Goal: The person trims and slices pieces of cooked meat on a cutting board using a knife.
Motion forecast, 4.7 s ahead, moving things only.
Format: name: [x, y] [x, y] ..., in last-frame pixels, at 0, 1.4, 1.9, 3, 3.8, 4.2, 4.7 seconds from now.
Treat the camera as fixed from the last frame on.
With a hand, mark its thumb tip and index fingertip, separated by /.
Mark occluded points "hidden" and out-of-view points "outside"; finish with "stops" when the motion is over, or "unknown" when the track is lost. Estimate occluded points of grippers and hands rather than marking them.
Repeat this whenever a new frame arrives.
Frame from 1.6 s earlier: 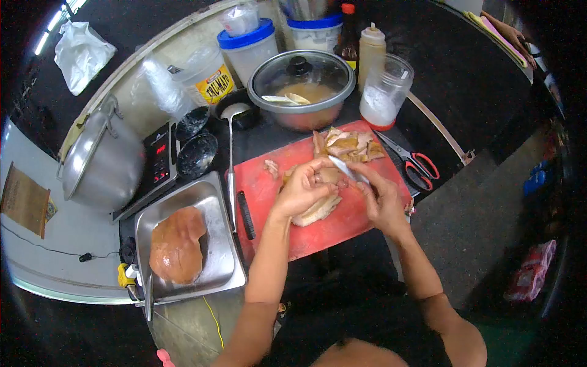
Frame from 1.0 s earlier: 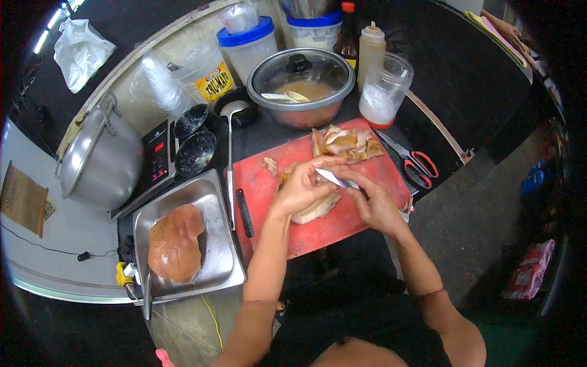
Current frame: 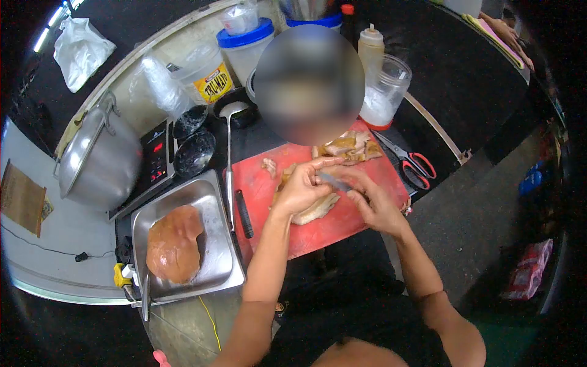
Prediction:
kitchen knife with dark handle: [343, 185] [357, 170] [344, 179] [336, 203] [347, 178] [358, 169] [339, 176]
small piece of cooked meat: [327, 178] [336, 175] [327, 177] [326, 168] [328, 169] [322, 158] [313, 158]
left hand: [337, 189]/[342, 160] [335, 185]/[338, 158] [339, 184]/[338, 149] [328, 167]/[330, 145] [333, 173]/[331, 142] [332, 166]/[323, 140] [326, 158]/[319, 141]
right hand: [349, 193]/[342, 172] [363, 182]/[359, 162] [352, 188]/[345, 167] [346, 208]/[339, 190] [353, 177]/[349, 177] [360, 179]/[356, 167] [349, 183]/[347, 159]

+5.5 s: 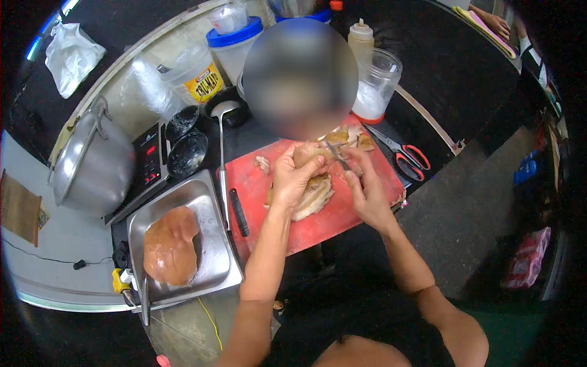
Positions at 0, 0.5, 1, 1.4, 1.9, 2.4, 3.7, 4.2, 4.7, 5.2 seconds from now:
kitchen knife with dark handle: [342, 161] [337, 165] [333, 171] [336, 170] [341, 165] [347, 163] [355, 155] [341, 170] stops
small piece of cooked meat: [312, 154] [316, 160] [318, 168] [320, 167] [327, 172] [330, 169] [328, 167] [325, 172] stops
left hand: [321, 155]/[317, 148] [327, 164]/[324, 154] [316, 152]/[326, 147] [321, 159]/[326, 145] [328, 165]/[334, 159] stops
right hand: [350, 171]/[346, 150] [346, 176]/[338, 155] [343, 182]/[336, 160] [345, 180]/[339, 159] [349, 176]/[341, 150] [354, 174]/[346, 153] [358, 168]/[353, 149] [348, 178]/[341, 159] stops

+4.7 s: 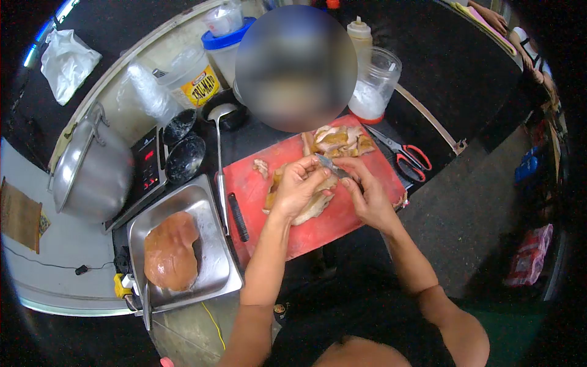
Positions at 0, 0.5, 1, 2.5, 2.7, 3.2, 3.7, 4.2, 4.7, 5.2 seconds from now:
kitchen knife with dark handle: [337, 171] [338, 172] [343, 164] [341, 171] [358, 159] [346, 172] [344, 172] [342, 178] [354, 167] [361, 157]
small piece of cooked meat: [324, 176] [325, 178] [327, 175] [328, 172] [330, 168] [330, 176] [330, 178] [327, 176] [333, 172] [335, 172]
right hand: [345, 181]/[337, 161] [346, 181]/[340, 158] [351, 176]/[345, 154] [350, 181]/[345, 162] [362, 169]/[357, 150] [353, 182]/[347, 165] [352, 181]/[346, 163] [349, 184]/[344, 162] [358, 176]/[355, 155] [366, 172]/[359, 157]

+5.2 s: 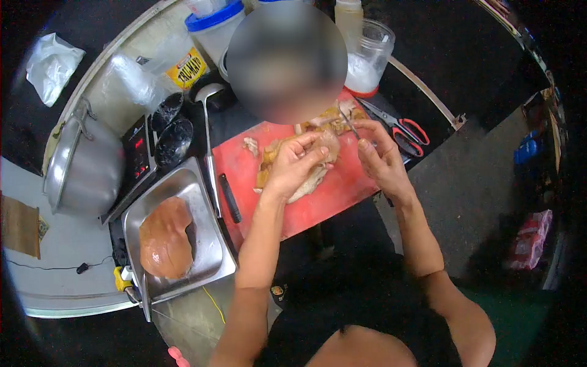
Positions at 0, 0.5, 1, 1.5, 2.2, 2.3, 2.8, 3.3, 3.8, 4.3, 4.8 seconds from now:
kitchen knife with dark handle: [354, 130] [336, 149] [335, 149] [357, 134] [332, 151] [333, 151] [343, 146] [334, 150] [333, 150] [346, 141] [335, 151]
small piece of cooked meat: [327, 146] [323, 148] [320, 142] [321, 142] [316, 140] [317, 140] [321, 141] stops
left hand: [326, 149]/[331, 136] [324, 145]/[330, 140] [322, 143]/[329, 136] [324, 143]/[325, 132] [324, 145]/[322, 124] [325, 146]/[324, 127] [323, 145]/[321, 130] stops
right hand: [359, 145]/[352, 130] [341, 160]/[336, 141] [344, 160]/[340, 138] [363, 150]/[360, 131] [341, 163]/[337, 138] [341, 163]/[335, 139] [348, 157]/[343, 134] [341, 161]/[336, 142] [340, 161]/[335, 139] [351, 154]/[347, 132] [341, 162]/[334, 142]

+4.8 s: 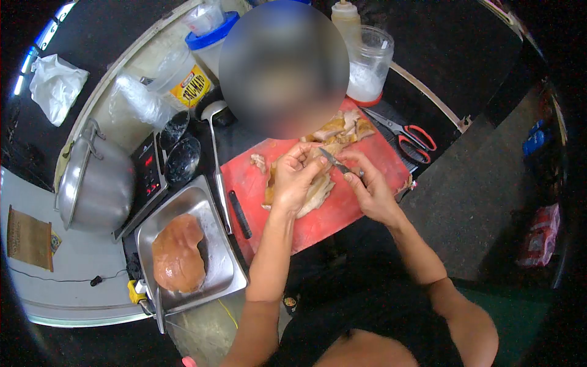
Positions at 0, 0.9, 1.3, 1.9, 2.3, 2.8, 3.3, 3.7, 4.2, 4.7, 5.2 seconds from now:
kitchen knife with dark handle: [339, 165] [333, 167] [333, 165] [341, 171] [339, 169] [366, 155] [425, 171] [425, 188] [423, 208] [398, 243] [425, 185]
small piece of cooked meat: [326, 154] [323, 147] [323, 148] [322, 158] [321, 160] [326, 157] [340, 121] stops
left hand: [325, 158]/[322, 146] [322, 157]/[317, 136] [320, 155]/[315, 135] [319, 167]/[325, 146] [321, 168]/[327, 150] [322, 162]/[324, 145] [341, 126]/[338, 114] [501, 218]/[520, 190] unknown
right hand: [346, 176]/[339, 156] [341, 177]/[334, 153] [343, 175]/[337, 148] [351, 177]/[338, 157] [350, 177]/[338, 160] [372, 167]/[368, 141] [430, 181]/[435, 158] [437, 183]/[437, 163] [430, 211]/[415, 202] [392, 270]/[384, 252] [430, 197]/[428, 203]

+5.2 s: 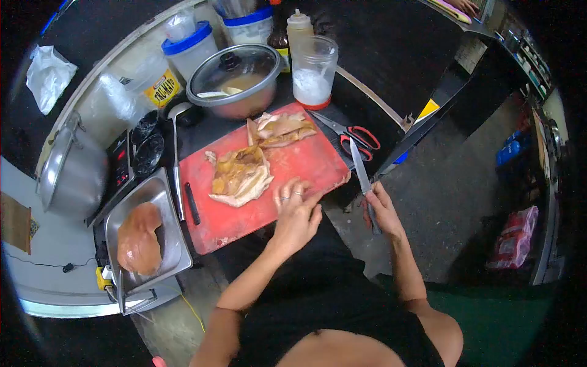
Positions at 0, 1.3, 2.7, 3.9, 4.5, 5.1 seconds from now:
kitchen knife with dark handle: [363, 180] hidden [305, 191] [243, 194] stops
left hand: [317, 208]/[319, 193] [287, 201]/[285, 178] [203, 162]/[202, 155] [237, 215]/[230, 197] stops
right hand: [368, 192]/[368, 198] [368, 227]/[368, 226] [312, 214]/[309, 203] [281, 203]/[259, 191] stops

